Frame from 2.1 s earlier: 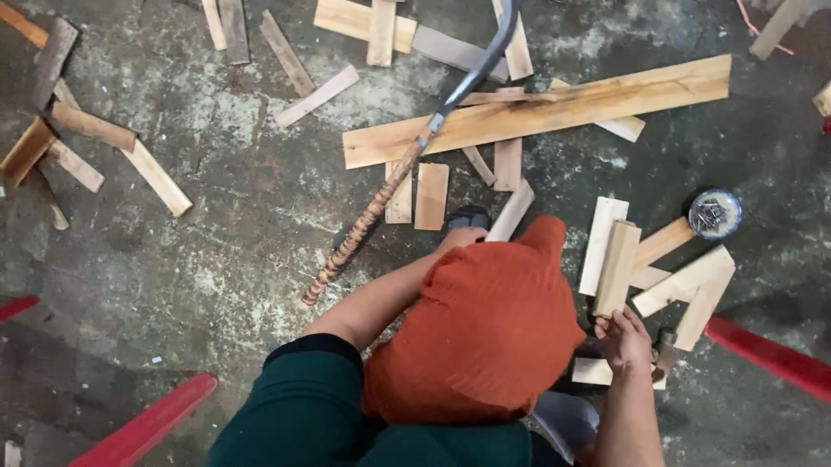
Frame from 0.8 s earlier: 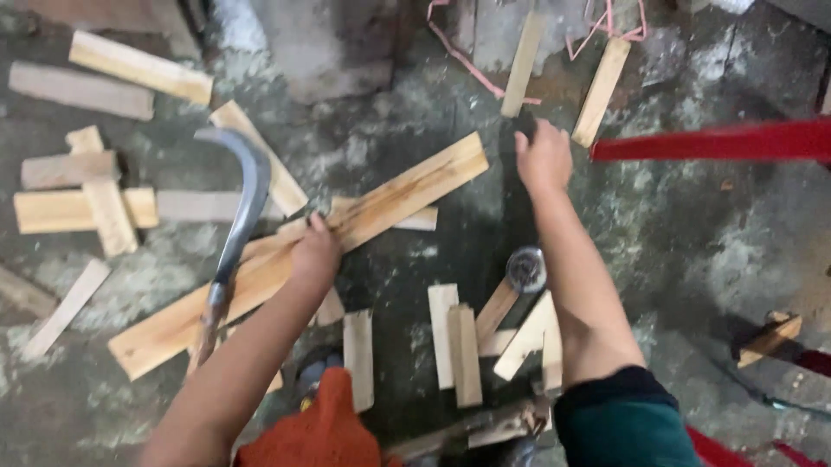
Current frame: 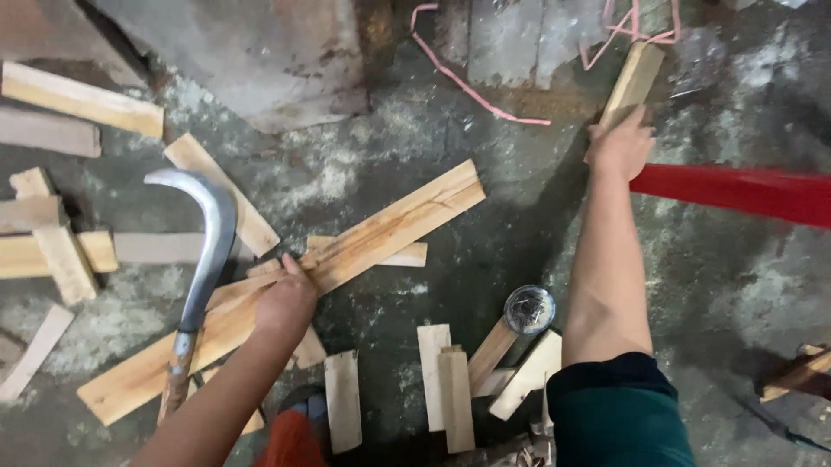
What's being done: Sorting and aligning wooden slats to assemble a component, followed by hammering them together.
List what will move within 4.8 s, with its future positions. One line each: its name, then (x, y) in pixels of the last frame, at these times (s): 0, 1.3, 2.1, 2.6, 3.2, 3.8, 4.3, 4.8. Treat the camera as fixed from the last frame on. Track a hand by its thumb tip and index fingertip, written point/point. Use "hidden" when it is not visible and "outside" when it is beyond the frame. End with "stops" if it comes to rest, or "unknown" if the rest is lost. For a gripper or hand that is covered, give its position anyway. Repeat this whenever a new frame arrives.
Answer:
bundle of wooden slats: (456, 400) (456, 400) (456, 400) (456, 400) (439, 405) outside outside (318, 422)
orange-tan slat: (491, 353) (491, 353) (491, 353) (491, 353) (491, 353) (491, 353) (491, 353) (468, 371)
narrow gray-brown slat: (628, 91) (505, 374) (528, 387) (545, 415) (474, 438) outside stops
narrow tan slat: (640, 88) (506, 417) (524, 431) outside stops
left hand: (294, 294)/(287, 258) outside (200, 442)/(142, 439) (134, 451)/(100, 442) outside outside outside/(362, 456) (328, 418)/(319, 402)
right hand: (598, 124)/(647, 107) (499, 417)/(496, 405) (561, 422)/(563, 421) (544, 452)/(546, 434) (435, 441)/(466, 427) outside outside (452, 391)/(460, 388)

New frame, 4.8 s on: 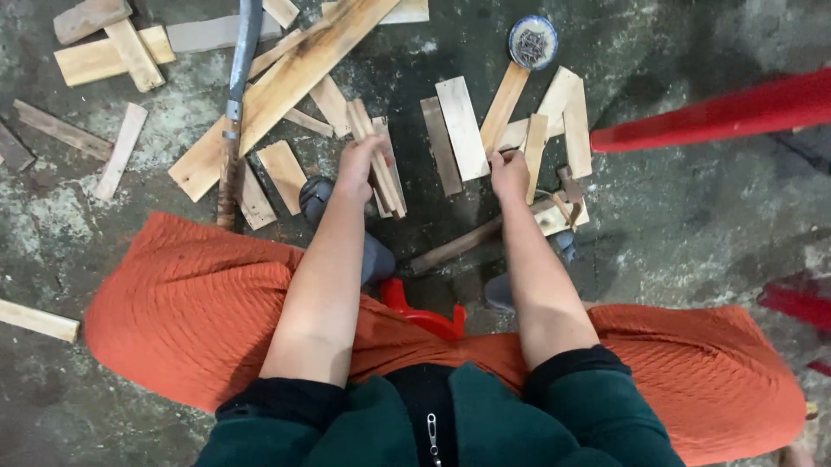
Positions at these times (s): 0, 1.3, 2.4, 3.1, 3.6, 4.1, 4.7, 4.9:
bundle of wooden slats: (377, 158) (408, 153) (385, 152) (397, 154) (405, 149) (419, 156) (427, 164) (424, 164)
orange-tan slat: (504, 110) (425, 144) hidden hidden hidden hidden hidden hidden
pale beige slat: (519, 132) (519, 132) (519, 132) (519, 132) (500, 115) (444, 160) stops
left hand: (384, 136)/(375, 141) (426, 128)/(411, 121) (391, 133)/(380, 131) (407, 145)/(396, 136) (414, 144)/(403, 133) (432, 149)/(424, 137) stops
right hand: (494, 152)/(501, 155) (439, 208)/(439, 192) (479, 171)/(489, 148) (505, 142)/(497, 109) (503, 128)/(492, 102) (440, 144)/(445, 125) (442, 148)/(444, 135) (442, 150)/(449, 142)

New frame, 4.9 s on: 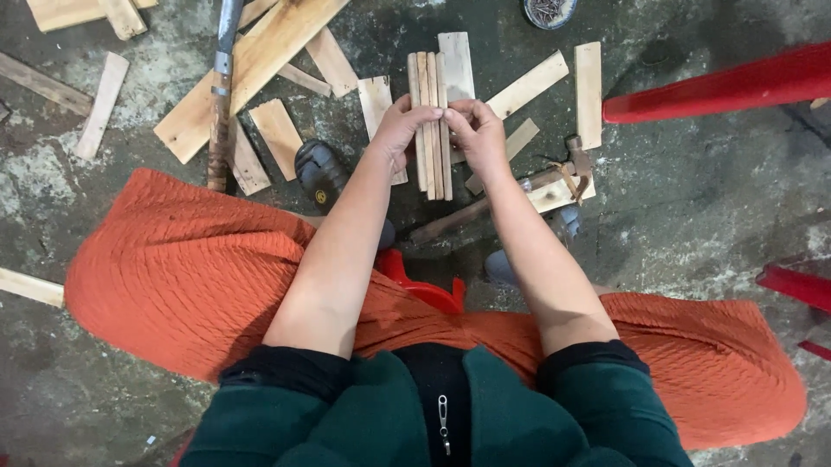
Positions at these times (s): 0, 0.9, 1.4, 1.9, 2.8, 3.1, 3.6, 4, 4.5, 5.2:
bundle of wooden slats: (430, 126) (411, 125) (400, 125) (416, 122) (425, 123) (427, 119) (429, 117) (446, 118) (487, 107) (454, 122)
cream wooden slat: (527, 87) (527, 87) (525, 91) (434, 122) (440, 123) hidden hidden hidden hidden hidden
light brown slat: hidden hidden hidden hidden hidden hidden (411, 116) (401, 121) (356, 139) (362, 129)
left hand: (443, 112)/(429, 97) (428, 108)/(411, 100) (414, 108)/(399, 102) (430, 108)/(413, 98) (439, 112)/(421, 100) (441, 108)/(423, 97) (431, 95)/(427, 91) (410, 106)/(417, 96) (363, 123)/(355, 129) (457, 113)/(437, 103)
right hand: (448, 113)/(455, 105) (454, 114)/(470, 95) (500, 95)/(552, 77) (435, 148)/(436, 108) (439, 149)/(443, 111) (425, 149)/(441, 107) (426, 150)/(444, 113) (440, 152)/(460, 118) (466, 145)/(494, 100) (442, 160)/(462, 115)

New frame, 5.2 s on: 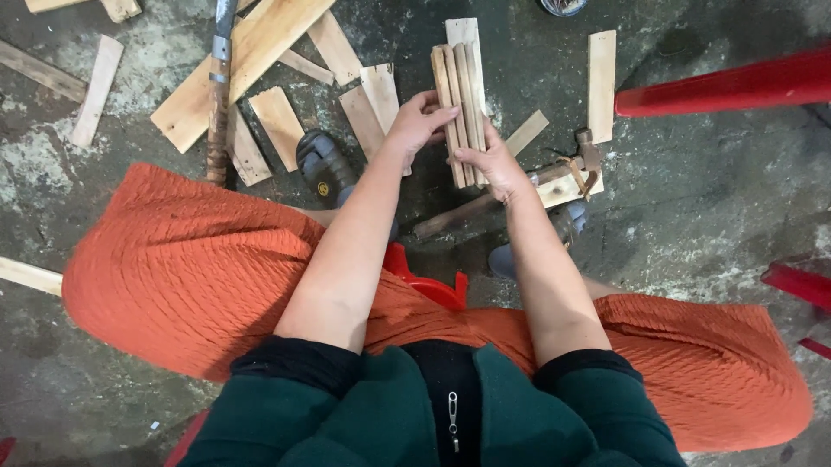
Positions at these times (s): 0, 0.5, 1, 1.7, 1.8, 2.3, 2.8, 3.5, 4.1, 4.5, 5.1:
left hand: (462, 107)/(441, 95) (452, 111)/(437, 99) (445, 111)/(429, 98) (440, 117)/(426, 102) (439, 116)/(425, 101) (437, 114)/(425, 103) (438, 113)/(424, 104) (440, 113)/(426, 104) (447, 114)/(431, 103) stops
right hand: (446, 155)/(468, 108) (442, 157)/(463, 110) (441, 162)/(460, 113) (467, 152)/(482, 108) (463, 154)/(478, 109) (447, 160)/(465, 111) (447, 161)/(469, 109) (446, 158)/(467, 111) (442, 163)/(461, 117) stops

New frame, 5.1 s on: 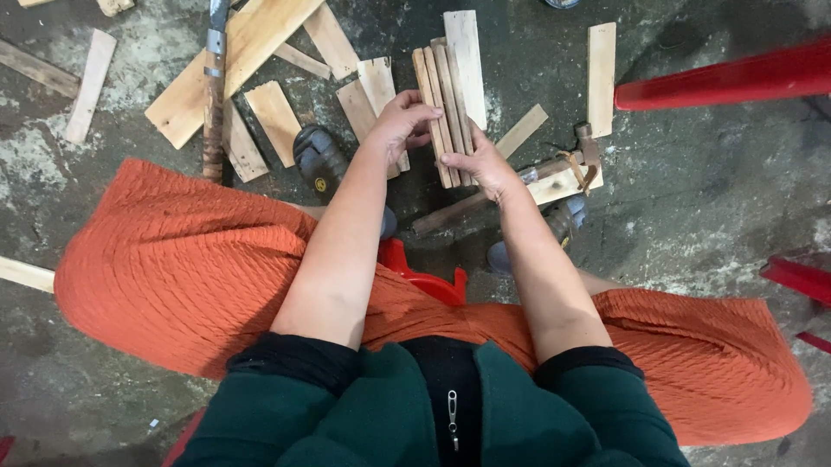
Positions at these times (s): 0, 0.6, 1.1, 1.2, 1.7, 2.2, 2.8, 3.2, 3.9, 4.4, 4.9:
bundle of wooden slats: (444, 113) (441, 113) (433, 116) (427, 117) (404, 106) (402, 112) (402, 114) (406, 118) (396, 119) (402, 114) (402, 116)
claw hammer: (500, 188) (500, 188) (500, 188) (500, 188) (500, 188) (502, 191) (590, 189) (618, 213) stops
wide whitish slat: (466, 69) (466, 69) (466, 69) (466, 69) (466, 69) (466, 69) (466, 69) (466, 69) (460, 50) (424, 99) (424, 105)
left hand: (443, 113)/(430, 100) (441, 114)/(427, 101) (441, 104)/(430, 93) (442, 103)/(429, 90) (417, 89)/(415, 83) (411, 89)/(409, 86) (417, 93)/(402, 88) (424, 99)/(403, 89) (408, 98)/(396, 87) (411, 99)/(406, 87) (413, 99)/(408, 88)
right hand: (435, 163)/(455, 115) (430, 163)/(451, 115) (428, 161)/(443, 120) (419, 163)/(431, 117) (436, 137)/(459, 98) (513, 184)/(501, 176) (579, 184)/(578, 186) (615, 201)/(625, 202) (445, 118)/(478, 84) (429, 163)/(425, 132) (427, 170)/(426, 133)

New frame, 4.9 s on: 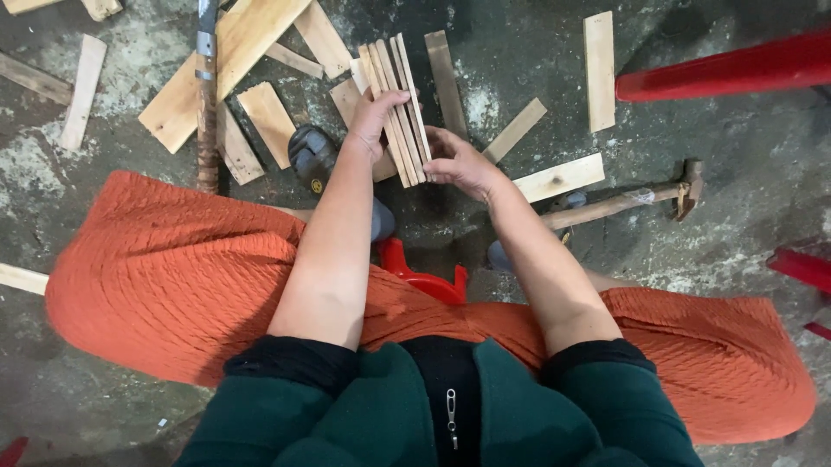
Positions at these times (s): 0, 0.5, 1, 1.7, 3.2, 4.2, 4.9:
light yellow slat: (600, 71) (600, 71) (598, 68) (590, 60) (423, 105) (420, 106) (425, 114)
pale slat with a knot: (558, 179) (558, 179) (558, 179) (558, 179) (558, 179) (553, 174) (544, 140)
right hand: (422, 168)/(421, 130) (427, 154)/(430, 119) (580, 121)/(617, 111) (567, 121)/(592, 104) (414, 186)/(422, 160) (556, 163)/(626, 161) (527, 139)/(575, 116)

